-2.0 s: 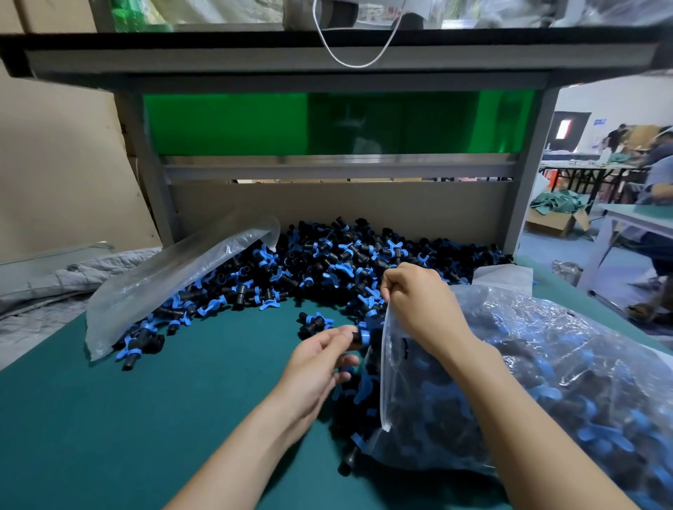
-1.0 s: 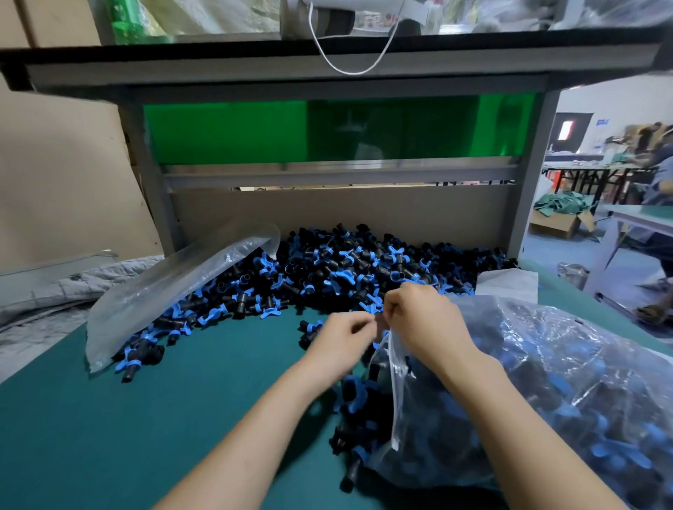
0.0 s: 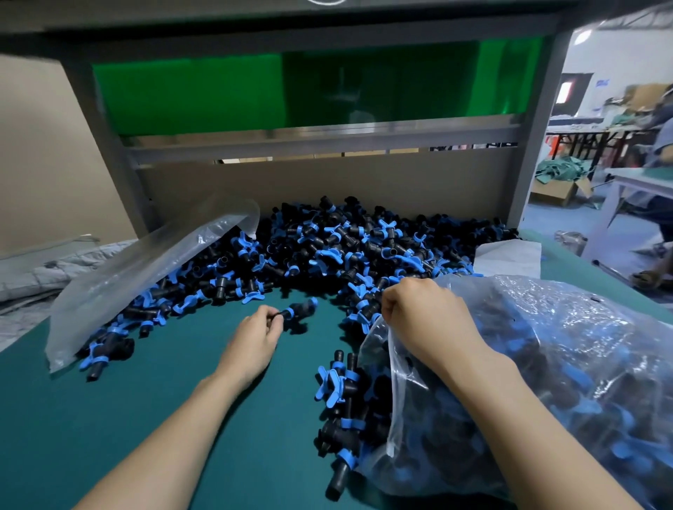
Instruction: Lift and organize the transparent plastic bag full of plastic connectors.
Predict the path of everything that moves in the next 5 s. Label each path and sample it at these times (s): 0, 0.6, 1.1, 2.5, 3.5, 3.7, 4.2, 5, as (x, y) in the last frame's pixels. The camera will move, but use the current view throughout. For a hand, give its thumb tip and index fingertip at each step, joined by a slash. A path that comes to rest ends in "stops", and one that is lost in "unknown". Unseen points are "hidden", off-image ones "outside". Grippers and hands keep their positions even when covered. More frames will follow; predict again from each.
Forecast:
clear plastic bag full of connectors: (531, 389) (507, 385) (507, 385) (504, 388) (540, 395) (539, 393) (524, 387) (532, 381)
black and blue valve connector: (297, 312) (253, 337) (249, 347) (197, 341) hidden hidden hidden hidden
left hand: (280, 316)/(281, 319) (244, 348)/(250, 351) (226, 345)/(246, 369) (211, 359)/(220, 351) (419, 337)/(423, 323) (398, 331)/(399, 335) (311, 321)/(312, 317) (343, 269)/(341, 285)
right hand: (405, 301)/(392, 311) (404, 298)/(389, 319) (402, 298)/(390, 319) (406, 298)/(389, 319) (389, 285)/(374, 306) (391, 295)/(379, 314) (393, 309)/(382, 326) (392, 307)/(389, 314)

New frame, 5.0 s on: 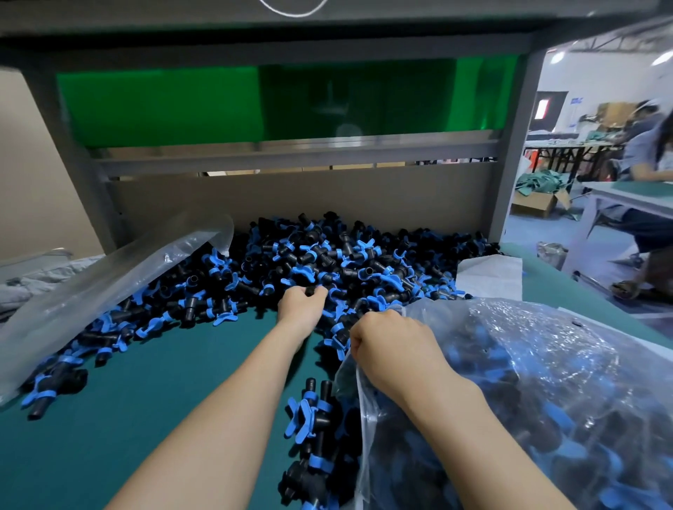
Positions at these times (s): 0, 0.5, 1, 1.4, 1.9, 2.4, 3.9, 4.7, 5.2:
clear plastic bag full of connectors: (515, 415) (512, 416) (504, 418) (504, 421) (496, 424) (496, 420) (489, 419) (499, 426) (515, 439)
black and blue valve connector: (311, 288) (228, 339) (243, 376) (239, 378) (237, 373) (233, 366) (203, 368) (231, 375) hidden
left hand: (319, 289)/(317, 305) (223, 332)/(230, 328) (215, 383)/(225, 364) (209, 385)/(215, 373) (206, 385)/(213, 372) (200, 380)/(208, 372) (179, 385)/(184, 369) (198, 373)/(205, 364) (373, 351)/(375, 348)
right hand: (367, 333)/(364, 341) (367, 332)/(357, 341) (376, 338)/(365, 350) (374, 337)/(366, 352) (372, 336)/(362, 355) (374, 336)/(362, 357) (374, 337)/(368, 360) (372, 321)/(358, 344) (350, 296)/(334, 317)

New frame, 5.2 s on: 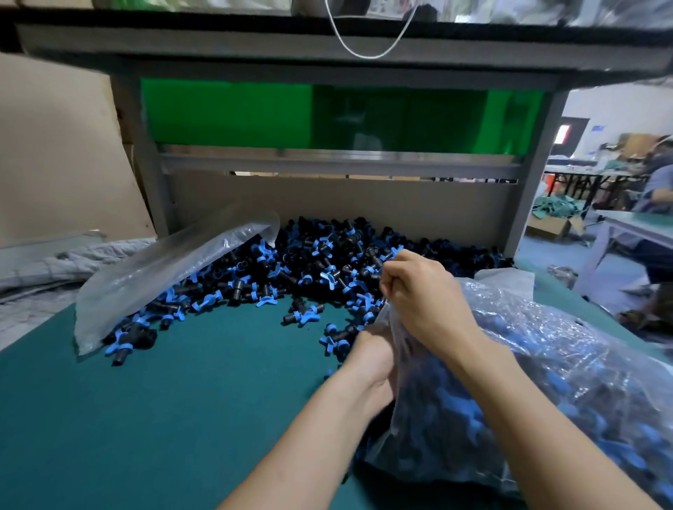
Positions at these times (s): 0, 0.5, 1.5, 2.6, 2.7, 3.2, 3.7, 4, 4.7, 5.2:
clear plastic bag full of connectors: (526, 391) (521, 388) (509, 381) (509, 388) (509, 389) (510, 390) (507, 389) (507, 388) (507, 387) (525, 387)
black and blue valve connector: (303, 313) (303, 313) (293, 311) (298, 346) (296, 343) (277, 334) (280, 333) (288, 340) (287, 337) (353, 345)
left hand: (410, 329)/(414, 325) (398, 310)/(411, 304) (280, 320)/(283, 323) (279, 353)/(280, 345) (275, 353)/(279, 345) (261, 349)/(269, 339) (267, 349)/(269, 339) (270, 351)/(269, 341) (268, 348)/(267, 340) (334, 335)/(340, 339)
right hand: (399, 282)/(389, 295) (407, 285)/(399, 302) (405, 307)/(404, 321) (405, 307)/(397, 324) (406, 307)/(395, 324) (407, 309)/(396, 325) (405, 309)/(397, 327) (403, 307)/(395, 327) (403, 310)/(395, 328) (404, 291)/(393, 308)

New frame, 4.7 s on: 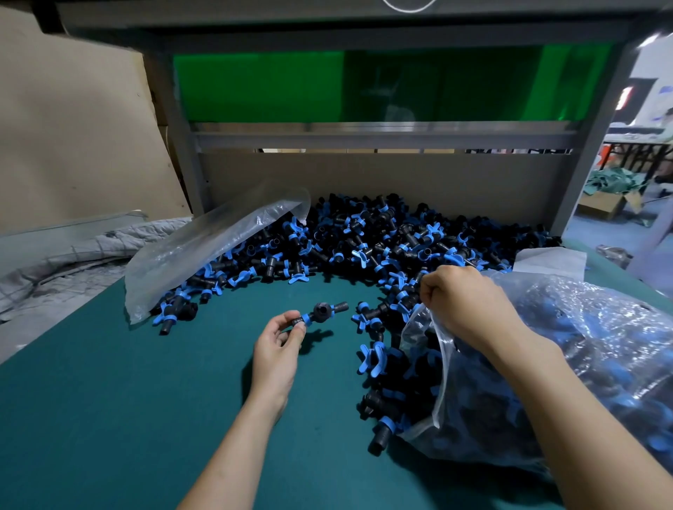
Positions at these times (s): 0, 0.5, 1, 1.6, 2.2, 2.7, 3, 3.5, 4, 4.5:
clear plastic bag full of connectors: (557, 373) (581, 374) (587, 376) (590, 380) (596, 384) (593, 397) (607, 398) (613, 351) (574, 254) (526, 237)
black and blue valve connector: (320, 313) (388, 323) hidden hidden hidden hidden hidden hidden hidden hidden
left hand: (302, 324)/(301, 315) (369, 313)/(375, 317) (440, 303)/(455, 298) (406, 290)/(414, 305) (407, 335)/(418, 327) unknown
right hand: (441, 289)/(433, 307) (444, 269)/(433, 287) (446, 268)/(436, 285) (451, 280)/(440, 299) (456, 273)/(444, 275) (391, 323)/(395, 324) (389, 305)/(422, 333) outside/(672, 122) outside outside

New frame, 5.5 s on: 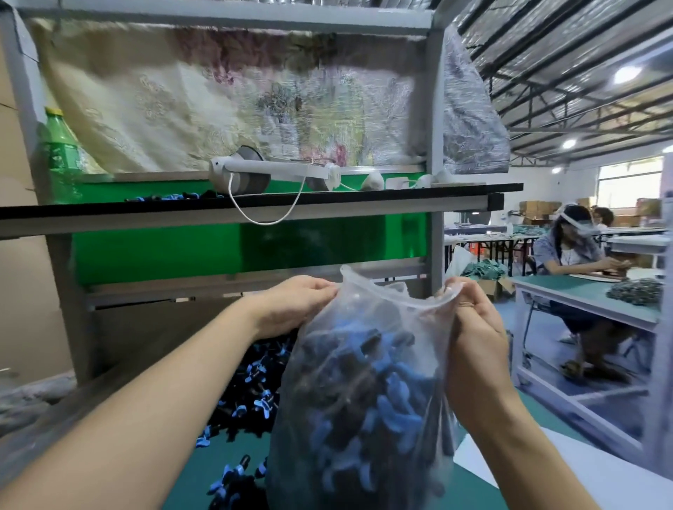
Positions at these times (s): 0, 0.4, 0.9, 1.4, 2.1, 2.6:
clear plastic bag full of connectors: (363, 410) (359, 432) (354, 437) (364, 438) (357, 440) (280, 373)
left hand: (348, 295)/(358, 303) (308, 282)/(311, 284) (261, 308)/(276, 300) (461, 300)/(455, 303) (314, 315)/(305, 322) (225, 216)/(194, 243)
right hand: (446, 294)/(440, 301) (482, 331)/(473, 353) (445, 317)/(449, 315) (444, 299)/(438, 284) (443, 299)/(441, 280) (371, 218)/(366, 196)

